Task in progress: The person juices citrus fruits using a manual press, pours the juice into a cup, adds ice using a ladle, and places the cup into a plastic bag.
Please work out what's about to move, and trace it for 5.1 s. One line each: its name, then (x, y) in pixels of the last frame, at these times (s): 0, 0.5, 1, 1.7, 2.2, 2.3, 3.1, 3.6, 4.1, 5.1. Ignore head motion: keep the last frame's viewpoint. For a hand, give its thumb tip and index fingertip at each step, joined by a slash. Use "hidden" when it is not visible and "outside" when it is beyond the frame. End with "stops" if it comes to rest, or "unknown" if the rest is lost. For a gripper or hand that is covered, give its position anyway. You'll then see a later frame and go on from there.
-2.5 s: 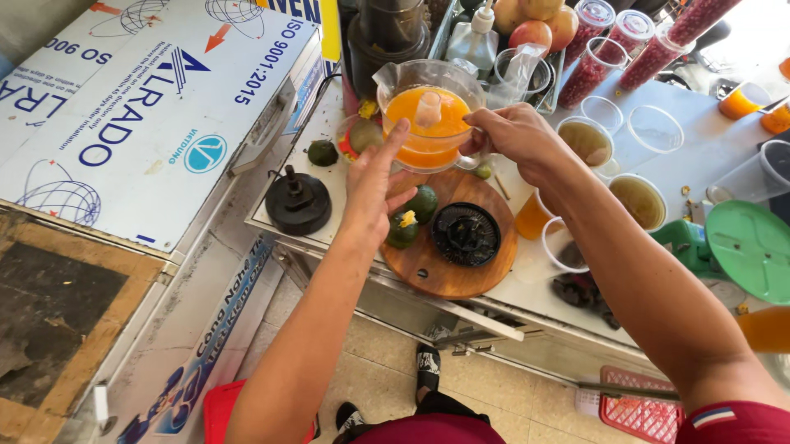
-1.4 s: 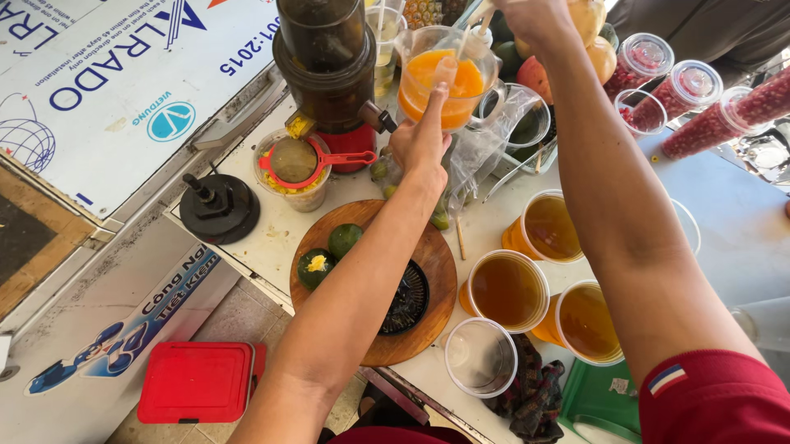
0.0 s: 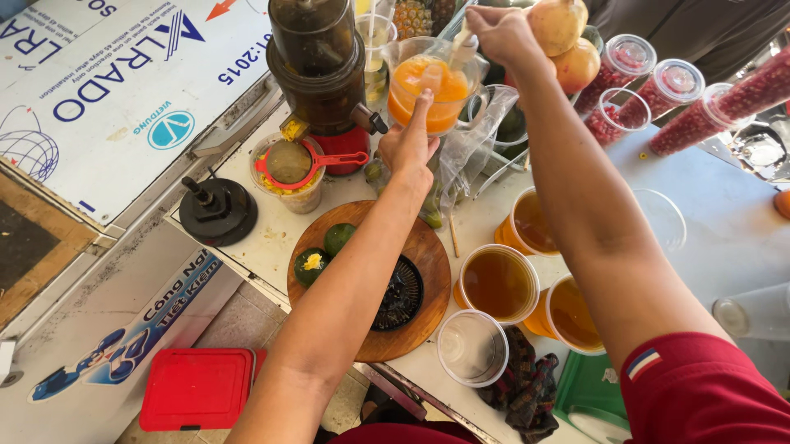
clear plastic juicer pitcher: (430, 86) (453, 90) (640, 325) (724, 409) hidden hidden hidden hidden hidden (688, 354)
clear plastic cup: (472, 348) (472, 348) (472, 348) (451, 360) outside outside outside (145, 436) (151, 429) (278, 346)
cooler with red hinged lid: (197, 388) (197, 388) (197, 388) (197, 388) (197, 388) (197, 388) (237, 335) (188, 354) (213, 352) (213, 352)
left hand: (428, 93)/(424, 112) (441, 92)/(440, 112) (550, 343)/(536, 265) (472, 399)/(414, 307) outside outside outside (166, 419)/(123, 443) (174, 417)/(126, 431) (300, 380)/(278, 311)
right hand: (469, 9)/(472, 7) (515, 99)/(525, 112) (775, 400)/(739, 413) outside (211, 442)/(234, 418) (171, 425)/(185, 415) (228, 368)/(234, 376) (191, 327)/(189, 333) (239, 356)/(244, 352) (479, 157)/(497, 153)

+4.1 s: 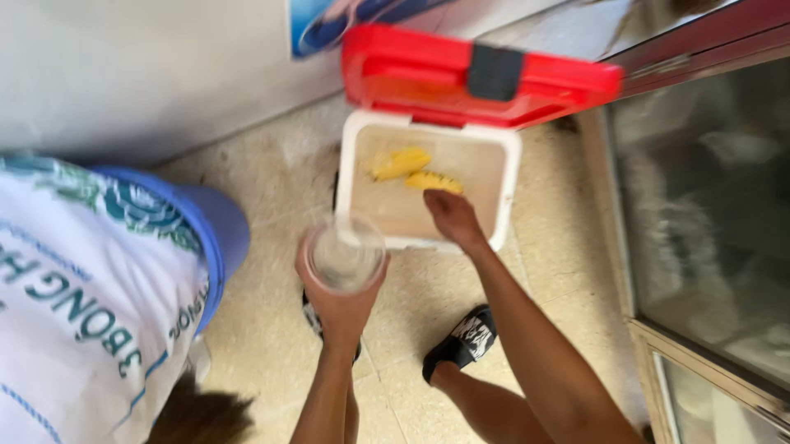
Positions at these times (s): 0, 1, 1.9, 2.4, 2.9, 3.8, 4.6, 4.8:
clear plastic cup: (346, 254) hidden hidden (417, 353) (380, 276) (403, 253) (406, 243) (385, 237)
perforated metal ladle: hidden hidden hidden (541, 236) (465, 206) (452, 217) (434, 177) (434, 185)

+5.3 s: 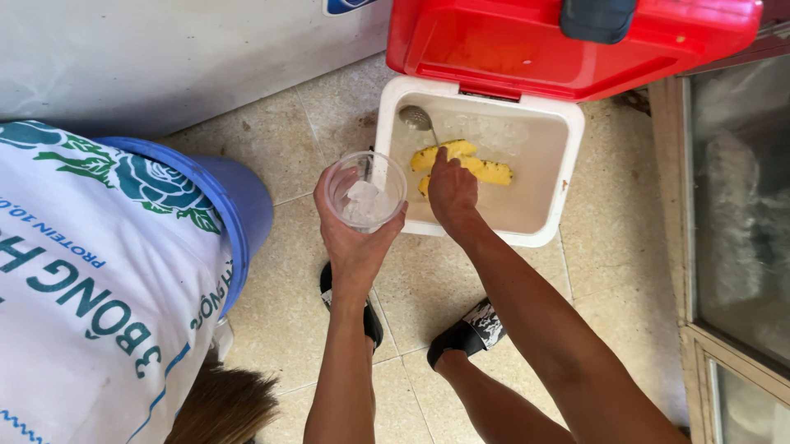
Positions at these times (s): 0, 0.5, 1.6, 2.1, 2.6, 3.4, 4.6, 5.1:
clear plastic cup: (365, 190) (371, 195) (369, 202) (338, 200) (408, 204) (467, 206) (455, 208) (438, 256)
perforated metal ladle: (426, 127) (431, 191) (428, 130) (411, 188) (519, 192) (562, 192) (539, 204) (492, 195)
left hand: (404, 209)/(336, 163) (408, 215)/(346, 164) (412, 220)/(340, 175) (379, 214)/(309, 174) (442, 224)/(386, 174) (489, 231)/(442, 171) (480, 233)/(432, 172) (479, 303)/(414, 195)
right hand: (449, 170)/(452, 148) (456, 200)/(451, 199) (450, 178)/(446, 147) (440, 195)/(438, 197) (559, 215)/(546, 214) (587, 248)/(560, 239) (567, 275)/(551, 253) (524, 185)/(522, 169)

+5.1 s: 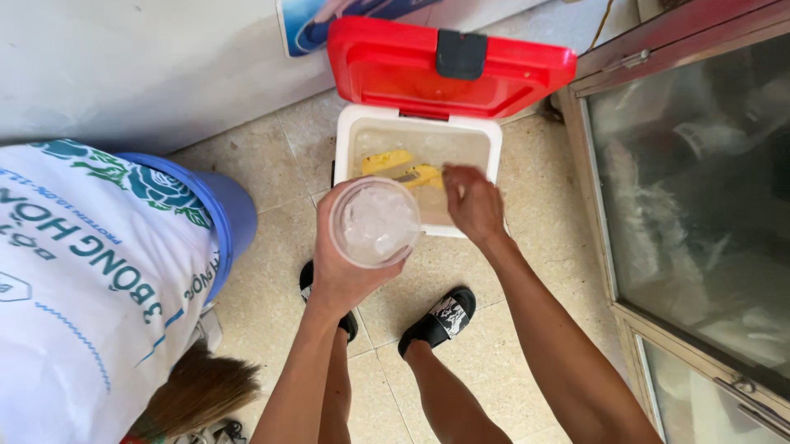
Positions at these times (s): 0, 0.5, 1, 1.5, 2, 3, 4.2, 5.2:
clear plastic cup: (375, 222) (204, 158) hidden hidden outside outside outside outside
cooler with red hinged lid: (425, 128) (408, 143) (421, 193) stops
left hand: (407, 253)/(355, 182) (260, 223)/(164, 60) unknown
right hand: (455, 174)/(454, 162) (479, 140)/(487, 100) (572, 410)/(603, 390) outside outside outside unknown

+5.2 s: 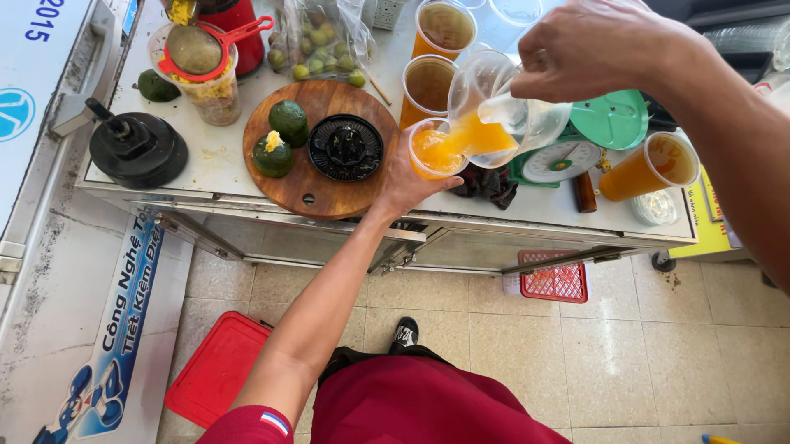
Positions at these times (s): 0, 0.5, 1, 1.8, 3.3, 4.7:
clear plastic juicer pitcher: (504, 111) (465, 114) (460, 80) (71, 106) hidden hidden
clear plastic cup: (436, 149) (440, 146) (379, 138) outside (555, 158) (424, 163)
left hand: (462, 182)/(431, 123) (469, 174)/(434, 112) (416, 166)/(370, 101) (146, 290)/(35, 260) (490, 205)/(462, 143) (408, 187)/(377, 132)
right hand: (522, 90)/(546, 77) (450, 129)/(465, 102) (466, 39)/(492, 33) (113, 139)/(116, 152) (734, 101)/(740, 107) (636, 209)/(640, 210)

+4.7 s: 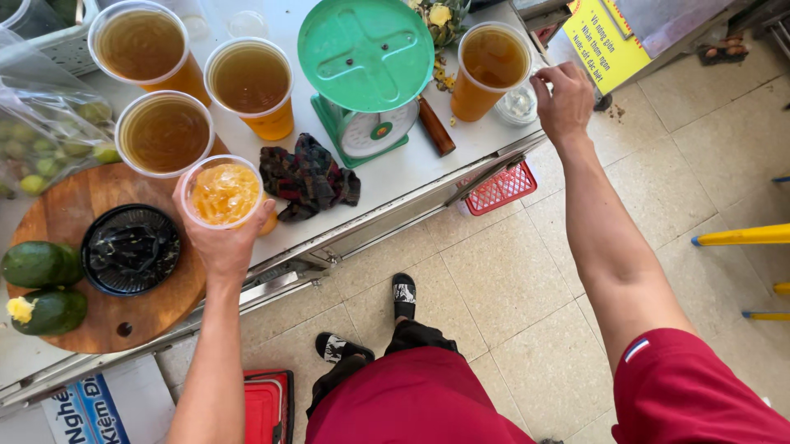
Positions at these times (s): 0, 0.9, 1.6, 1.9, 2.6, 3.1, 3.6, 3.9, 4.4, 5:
clear plastic cup: (226, 195) (252, 178) (252, 178) (252, 178) (252, 178) (252, 178) (252, 151) (260, 135) (238, 172) hidden
clear plastic cup lid: hidden hidden hidden (559, 161) (486, 172) (295, 133) (275, 134) (285, 120) (270, 147) hidden
stack of clear plastic lids: (518, 104) (483, 145) (427, 136) (517, 142) (550, 81) (550, 81) (550, 81) (550, 81) (550, 81) hidden
left hand: (271, 201)/(196, 169) (433, 207)/(420, 184) (422, 168)/(408, 115) (531, 165)/(517, 118) (474, 166)/(476, 173) (299, 191)/(245, 178) (310, 146)/(269, 115) (316, 139)/(281, 107) (283, 224)/(246, 191) outside
right hand: (534, 80)/(539, 78) (492, 181)/(491, 173) (455, 134)/(442, 143) (591, 170)/(578, 178) (524, 156)/(513, 150) (277, 152)/(272, 96) (260, 145)/(251, 108) (267, 148)/(264, 109) (19, 240)/outside outside

